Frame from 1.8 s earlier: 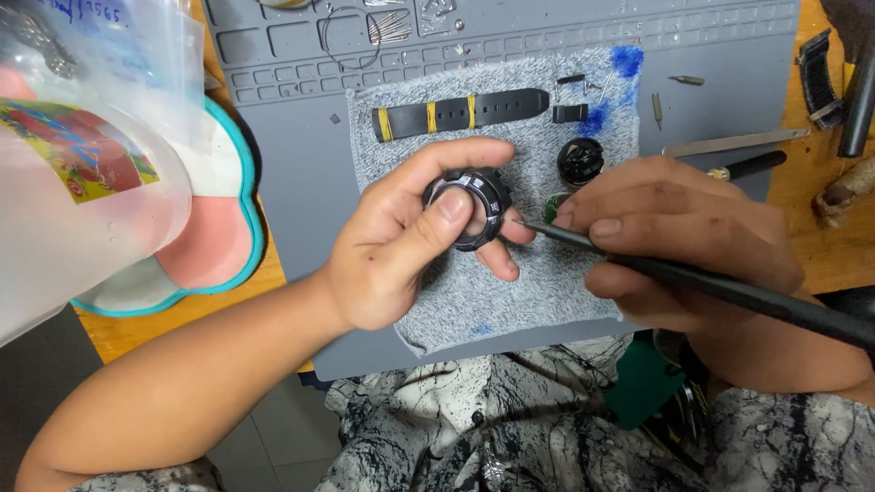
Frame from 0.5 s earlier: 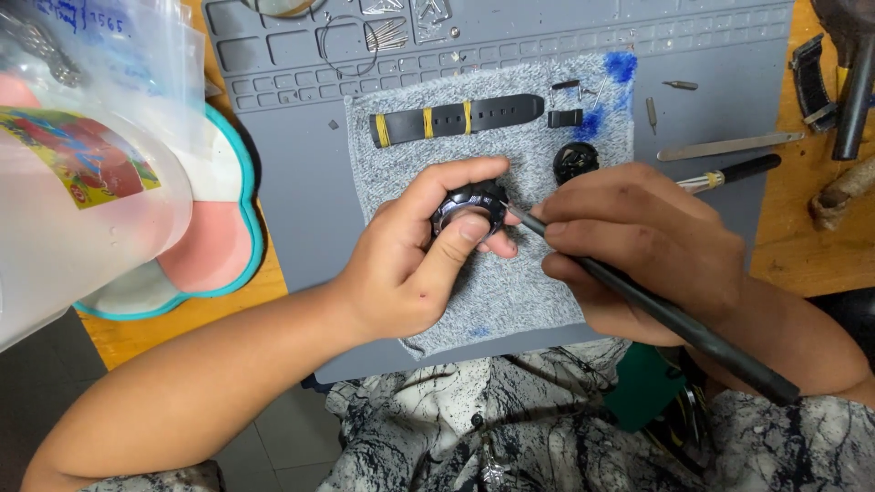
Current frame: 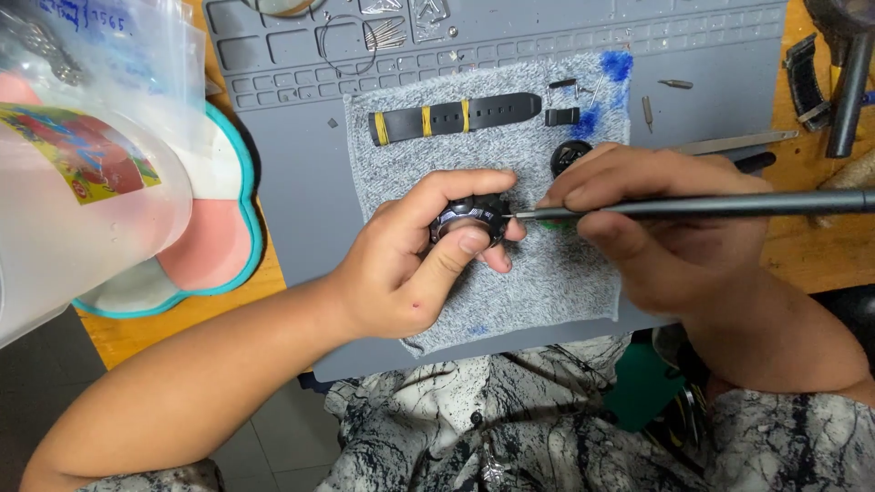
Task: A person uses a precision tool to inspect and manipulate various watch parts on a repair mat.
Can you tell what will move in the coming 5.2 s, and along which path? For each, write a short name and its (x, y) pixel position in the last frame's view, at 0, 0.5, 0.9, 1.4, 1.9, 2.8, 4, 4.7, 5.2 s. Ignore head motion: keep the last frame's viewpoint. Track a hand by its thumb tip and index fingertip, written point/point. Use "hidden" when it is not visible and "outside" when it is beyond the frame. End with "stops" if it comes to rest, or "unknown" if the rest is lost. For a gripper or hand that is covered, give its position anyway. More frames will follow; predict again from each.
dark grey precision screwdriver: (700, 206) (681, 283) (656, 282) (643, 283) (609, 285) (612, 281) (662, 264) (671, 273) (687, 189)
black watch case: (470, 223) (460, 208) (461, 208) (459, 211) (451, 203) (449, 202) (463, 209) (469, 212) (471, 212)
metal bezel ring: (468, 227) (457, 210) (459, 211) (457, 214) (448, 204) (446, 204) (461, 213) (465, 216) (469, 215)
left hand: (476, 237)/(503, 179) (457, 207)/(496, 156) (463, 211)/(497, 154) (458, 214)/(494, 162) (446, 206)/(487, 153) (439, 198)/(482, 149) (462, 216)/(495, 158) (470, 215)/(499, 154) (479, 216)/(502, 160)
right hand: (588, 218)/(572, 199) (559, 282)/(567, 232) (538, 268)/(563, 224) (536, 261)/(553, 230) (519, 267)/(536, 227) (528, 273)/(536, 221) (566, 263)/(549, 211) (571, 267)/(555, 225) (615, 193)/(570, 192)

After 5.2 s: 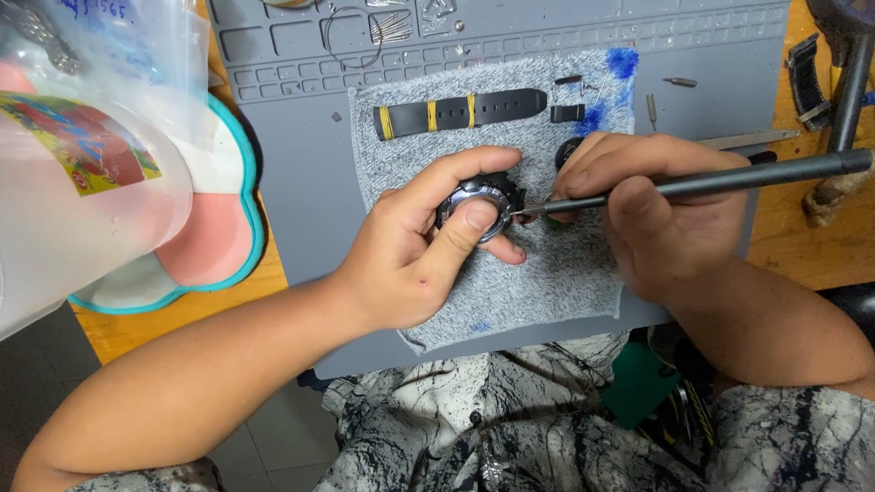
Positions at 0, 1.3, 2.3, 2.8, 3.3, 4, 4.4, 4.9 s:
dark grey precision screwdriver: (697, 184) (622, 165) (581, 217) (590, 214) (632, 183) (567, 236) (587, 226) (513, 274)
black watch case: (479, 208) (449, 173) (510, 191) (515, 203) (495, 184) (497, 208) (506, 216) (478, 250)
metal bezel ring: (476, 210) (445, 180) (513, 197) (529, 210) (561, 216) hidden hidden (488, 207)
left hand: (487, 211)/(509, 156) (427, 179)/(462, 112) (482, 222)/(498, 122) (509, 247)/(523, 151) (466, 203)/(492, 118) (473, 197)/(503, 153) (506, 243)/(509, 186) (468, 254)/(445, 265)
right hand: (626, 188)/(578, 188) (648, 170)/(606, 165) (508, 241)/(537, 209) (529, 258)/(558, 217) (572, 193)/(607, 189) (527, 252)/(523, 227) (536, 220)/(531, 182) (486, 254)/(488, 250)

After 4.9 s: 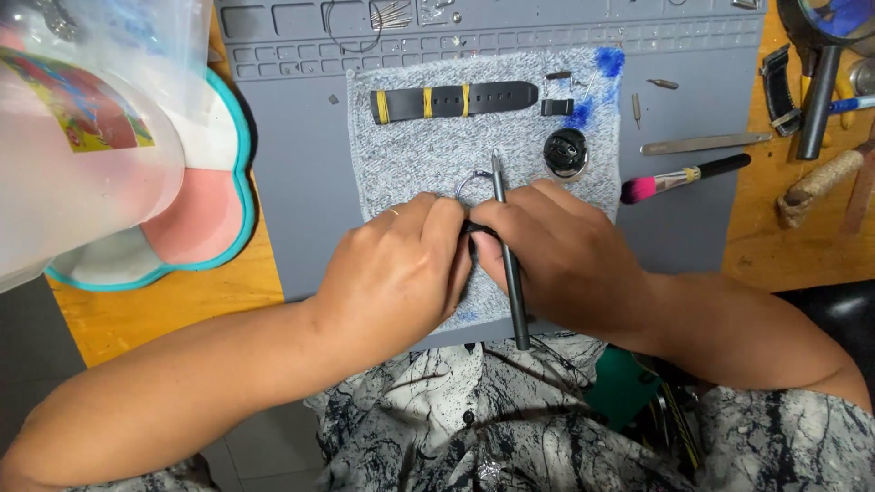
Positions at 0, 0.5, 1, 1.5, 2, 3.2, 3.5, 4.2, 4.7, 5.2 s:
dark grey precision screwdriver: (509, 251) (511, 255) (655, 163) (749, 90) (728, 13) (784, 4) (801, 1) (743, 80) (799, 86) (807, 74)
black watch case: (474, 228) (468, 232) (484, 211) (423, 156) (404, 149) (466, 188) (441, 219) (437, 186) (433, 190) (429, 193)
left hand: (464, 234)/(441, 244) (466, 242)/(440, 236) (470, 197)/(494, 176) (423, 138)/(422, 127) (396, 168)/(427, 120) (454, 217)/(502, 144) (449, 225)/(473, 174) (436, 186)/(412, 155) (523, 225)/(503, 194) (502, 197)/(475, 220)
right hand: (483, 230)/(485, 228) (477, 241)/(475, 228) (604, 133)/(632, 105) (719, 56)/(723, 45) (770, 34)/(713, 11) unknown

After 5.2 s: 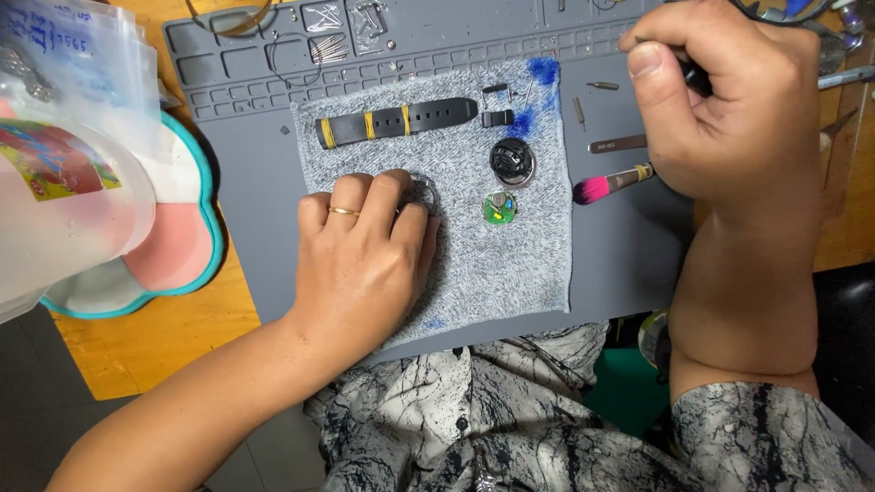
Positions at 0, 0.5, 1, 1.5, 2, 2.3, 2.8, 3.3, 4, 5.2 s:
dark grey precision screwdriver: (692, 72) (674, 86) (630, 126) (695, 65) (712, 37) outside (659, 75) (622, 90) (609, 109) (577, 115)
left hand: (426, 210)/(402, 234) (511, 251)/(483, 223) (506, 171)/(494, 124) (549, 102)/(547, 44) (622, 83)/(600, 56) (601, 67)/(598, 76) (581, 70)/(580, 78) (571, 70)/(560, 83) (567, 87)/(563, 101) (560, 125)/(544, 114)
right hand: (648, 41)/(634, 50) (624, 62)/(616, 67) (551, 129)/(576, 104) (643, 72)/(652, 62) (697, 54)/(705, 12) (755, 10)/outside (665, 90)/(646, 50) (632, 107)/(607, 67) (625, 120)/(613, 115) (586, 126)/(583, 121)

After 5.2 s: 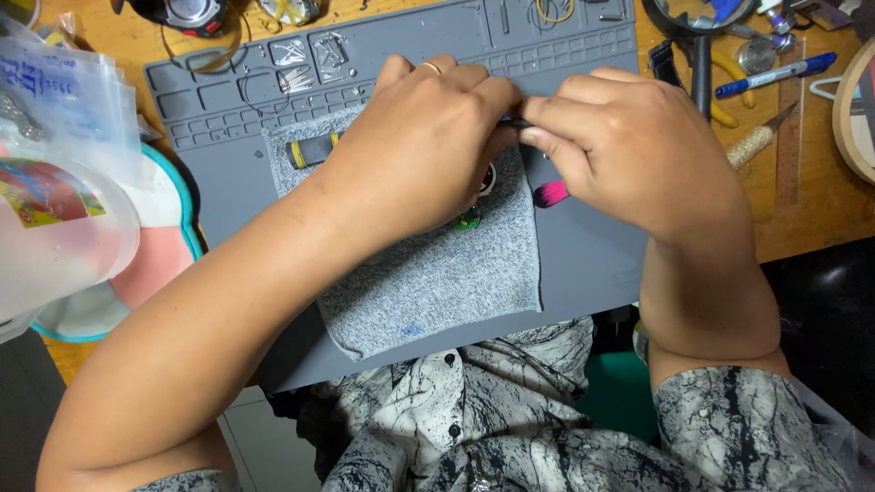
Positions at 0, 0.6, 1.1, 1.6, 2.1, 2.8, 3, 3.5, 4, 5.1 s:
dark grey precision screwdriver: (525, 124) (586, 217) (591, 172) (525, 206) (572, 138) (564, 91) (563, 92) (561, 94) stops
left hand: (506, 134)/(492, 124) (452, 182)/(447, 191) (466, 223)/(447, 195) (454, 229)/(433, 208) (442, 189)/(441, 189) (430, 172)/(423, 173) (432, 172)/(424, 173) stops
right hand: (534, 134)/(531, 130) (683, 328)/(596, 246) (565, 202)/(560, 150) (504, 236)/(501, 195) (575, 143)/(563, 121) (583, 67)/(563, 66) (580, 71)/(559, 70) (571, 75)/(553, 73) (566, 77)/(550, 73) (562, 79)/(548, 77)

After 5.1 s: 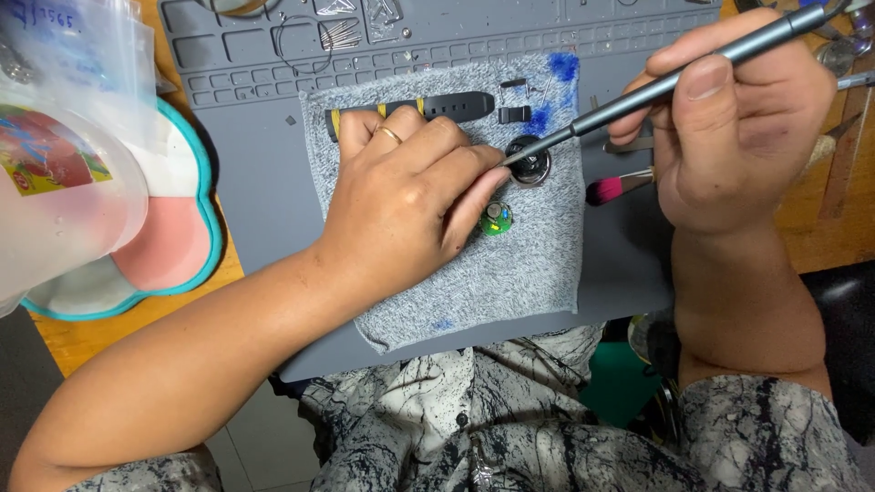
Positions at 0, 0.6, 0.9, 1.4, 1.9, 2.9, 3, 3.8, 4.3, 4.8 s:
dark grey precision screwdriver: (670, 86) (704, 70) (711, 76) (701, 79) (696, 80) (670, 71) (670, 71) (668, 72) (668, 76) (637, 183)
left hand: (508, 167)/(496, 163) (457, 174)/(476, 138) (431, 157)/(443, 168) (439, 145)/(441, 183) (432, 143)/(446, 175) (491, 147)/(489, 133) (488, 147)/(487, 133) (494, 146)/(487, 138) (497, 153)/(486, 102) (518, 262)/(476, 273)
right hand: (694, 64)/(654, 58) (728, 55)/(690, 44) (743, 66)/(698, 47) (713, 78)/(675, 53) (706, 77)/(673, 51) (722, 43)/(671, 45) (717, 43)/(671, 45) (712, 47)/(672, 43) (711, 51)/(672, 46) (613, 220)/(607, 162)

